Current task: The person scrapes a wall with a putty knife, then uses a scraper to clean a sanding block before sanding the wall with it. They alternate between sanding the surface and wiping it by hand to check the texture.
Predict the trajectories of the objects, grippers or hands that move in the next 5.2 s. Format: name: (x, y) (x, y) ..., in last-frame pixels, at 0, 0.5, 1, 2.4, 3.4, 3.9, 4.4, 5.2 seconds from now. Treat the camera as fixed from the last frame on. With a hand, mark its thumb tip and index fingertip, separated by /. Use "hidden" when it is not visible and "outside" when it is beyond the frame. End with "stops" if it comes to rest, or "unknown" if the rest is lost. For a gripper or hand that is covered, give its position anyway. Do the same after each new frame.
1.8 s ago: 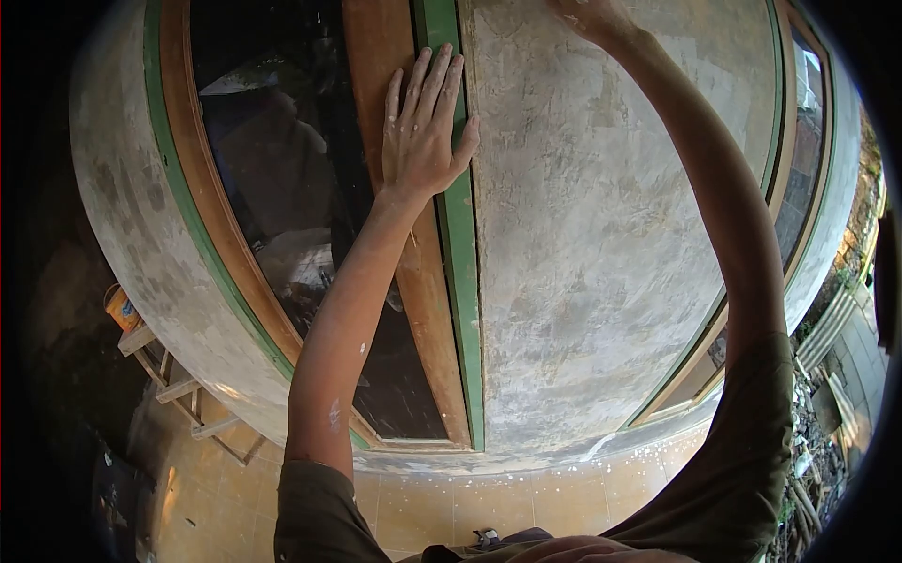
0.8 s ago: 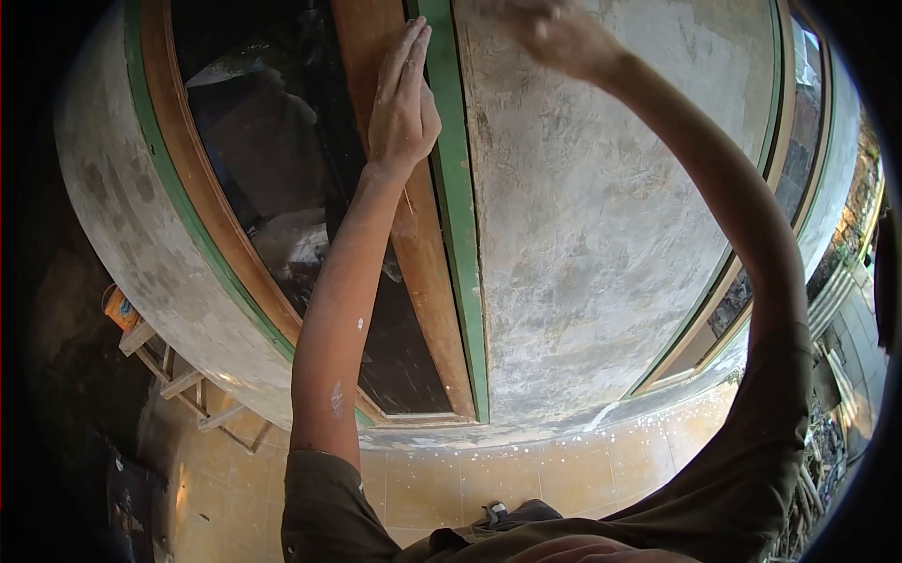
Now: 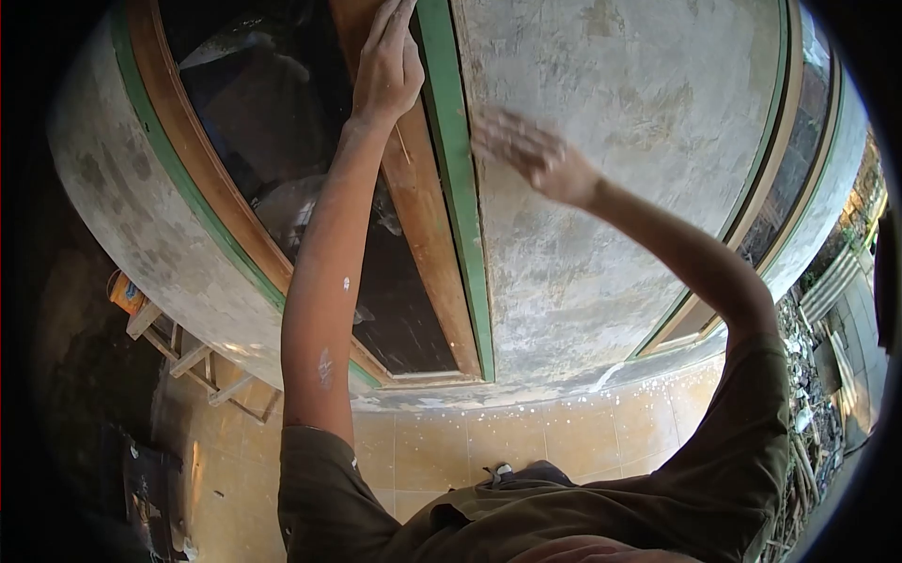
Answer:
dusty folded sandpaper: (488, 129) (531, 231) (479, 188) (631, 336) (694, 280) (716, 250) (768, 21) outside
right hand: (511, 145)/(474, 137) (538, 262)/(518, 238) (496, 213)/(468, 194) (621, 356)/(621, 334) (691, 303)/(688, 281) (715, 276)/(712, 250) (770, 48)/(766, 25) outside

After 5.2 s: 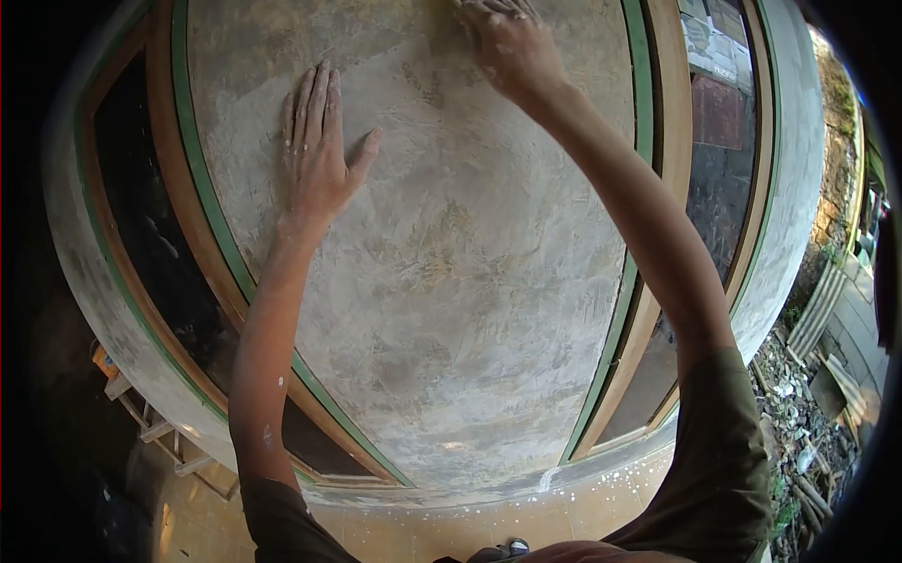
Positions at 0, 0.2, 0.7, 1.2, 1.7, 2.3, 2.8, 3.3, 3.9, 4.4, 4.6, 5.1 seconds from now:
dusty folded sandpaper: (476, 6) (410, 50) (351, 460) (269, 558) (195, 500) (162, 467) (146, 467) (130, 469) (122, 433) (115, 410) (116, 402) (118, 393)
right hand: (460, 44)/(430, 17) (438, 70)/(404, 46) (356, 474)/(338, 459) (272, 551)/(268, 551) (199, 494)/(195, 491) (168, 460)/(165, 457) (147, 464)/(146, 461) (129, 461)/(129, 461) (126, 425)/(128, 430) (117, 371)/(118, 368) (122, 368)/(124, 362) (123, 366)/(127, 359)

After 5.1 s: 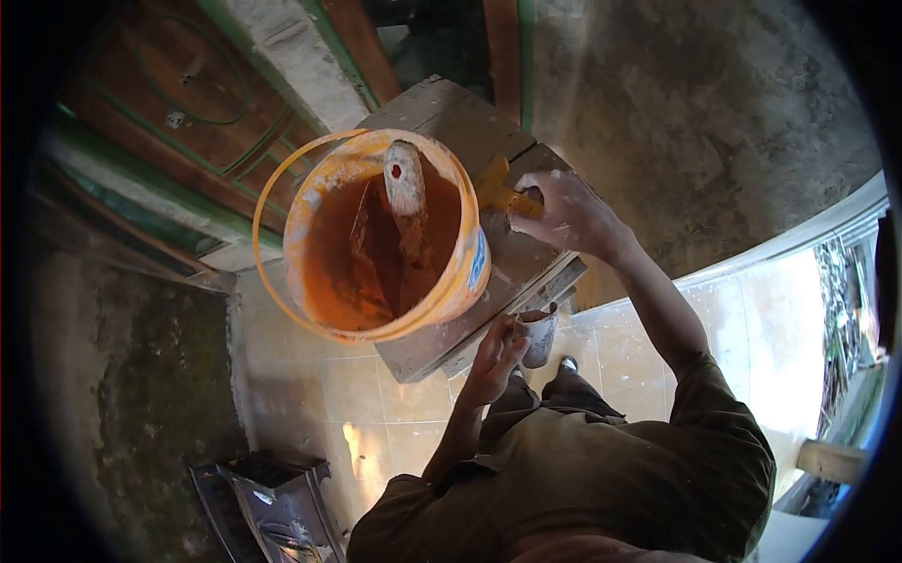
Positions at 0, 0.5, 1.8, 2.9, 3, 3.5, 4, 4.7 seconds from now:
dusty folded sandpaper: (536, 336) (542, 326) (563, 310) (553, 334) (550, 337) (552, 336) (546, 335) (544, 335)
yellow plastic scraper: (505, 196) (634, 178) (656, 216) (602, 277) (629, 238) (656, 203) (624, 209) (649, 187)
left hand: (524, 341)/(528, 321) (535, 335)/(541, 311) (554, 316)/(546, 299) (544, 332)/(540, 318) (542, 335)/(539, 323) (544, 336)/(540, 324) (539, 335)/(532, 323) (537, 337)/(530, 325)
right hand: (517, 217)/(523, 181) (643, 201)/(645, 180) (673, 239)/(657, 231) (631, 289)/(625, 257) (647, 270)/(644, 242) (673, 222)/(658, 230) (644, 225)/(636, 210) (667, 217)/(659, 200)

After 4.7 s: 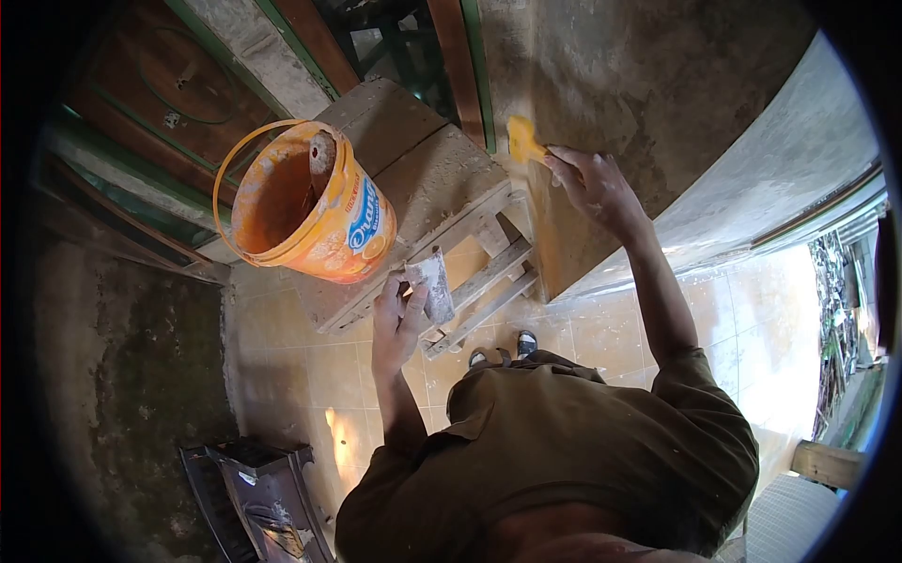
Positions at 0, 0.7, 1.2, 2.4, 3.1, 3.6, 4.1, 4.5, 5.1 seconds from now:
dusty folded sandpaper: (433, 287) (435, 285) (431, 287) (438, 285) (482, 243) (499, 231) (515, 249) (500, 215) (512, 220)
yellow plastic scraper: (527, 144) (525, 214) (515, 228) (559, 151) (564, 233) (559, 229) (552, 218) (556, 220) (560, 205)
left hand: (422, 287)/(421, 278) (423, 284)/(424, 275) (419, 285)/(419, 275) (426, 283)/(425, 273) (461, 255)/(457, 228) (488, 248)/(493, 223) (496, 243)/(506, 234) (491, 231)/(502, 218) (505, 233)/(515, 230)
right hand: (548, 169)/(546, 157) (548, 225)/(541, 225) (540, 238)/(535, 240) (581, 165)/(577, 184) (581, 265)/(564, 264) (574, 260)/(560, 261) (571, 247)/(550, 250) (574, 250)/(556, 253) (574, 233)/(557, 236)

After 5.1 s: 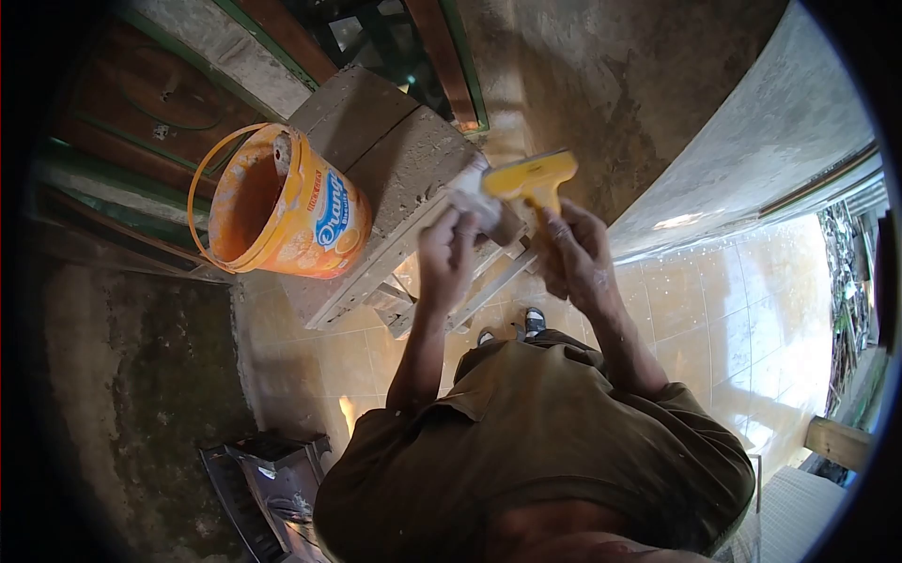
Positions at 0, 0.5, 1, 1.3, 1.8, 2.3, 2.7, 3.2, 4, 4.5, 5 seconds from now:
dusty folded sandpaper: (483, 201) (486, 212) (485, 213) (485, 212) (477, 216) (473, 220) (473, 214) (475, 226) (477, 221) (477, 221) (509, 230)
yellow plastic scraper: (533, 182) (539, 186) (537, 190) (533, 197) (547, 187) (535, 186) (533, 190) (540, 187) (539, 190) (541, 191) (568, 166)
left hand: (476, 216)/(489, 211) (470, 218)/(478, 200) (469, 220)/(478, 207) (471, 222)/(475, 207) (455, 219)/(471, 208) (450, 228)/(464, 204) (458, 227)/(469, 205) (446, 227)/(460, 204) (453, 226)/(465, 207) (448, 223)/(459, 200) (493, 233)/(499, 229)
right hand: (549, 211)/(532, 215) (558, 216)/(545, 221) (558, 217)/(543, 224) (553, 222)/(538, 229) (563, 216)/(550, 221) (554, 213)/(546, 228) (553, 213)/(543, 230) (561, 215)/(549, 222) (556, 217)/(544, 225) (565, 215)/(548, 224) (572, 206)/(562, 198)

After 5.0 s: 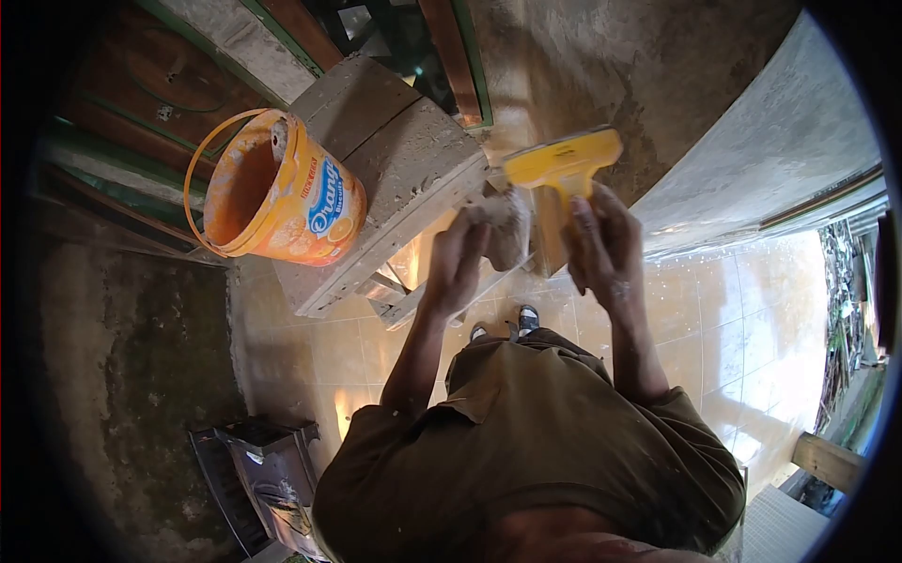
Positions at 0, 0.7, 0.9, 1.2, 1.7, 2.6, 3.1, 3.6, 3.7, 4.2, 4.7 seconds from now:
dusty folded sandpaper: (503, 227) (486, 216) (479, 215) (478, 217) (476, 218) (481, 230) (484, 233) (484, 232) (484, 233) (469, 224) (454, 208)
yellow plastic scraper: (565, 165) (534, 182) (540, 181) (532, 181) (541, 174) (536, 189) (537, 196) (522, 202) (519, 202) (516, 203) (530, 192)
left hand: (486, 229)/(493, 225) (472, 220)/(483, 202) (469, 219)/(478, 206) (471, 219)/(478, 212) (466, 225)/(473, 219) (472, 237)/(477, 228) (475, 239)/(481, 227) (473, 235)/(478, 218) (471, 234)/(477, 221) (464, 231)/(461, 237) (446, 220)/(449, 204)
right hand: (567, 206)/(558, 197) (551, 218)/(548, 210) (552, 219)/(555, 197) (547, 214)/(548, 192) (551, 213)/(550, 195) (555, 224)/(553, 216) (557, 229)/(551, 242) (548, 227)/(533, 241) (547, 226)/(531, 239) (539, 231)/(519, 234) (546, 226)/(531, 229)

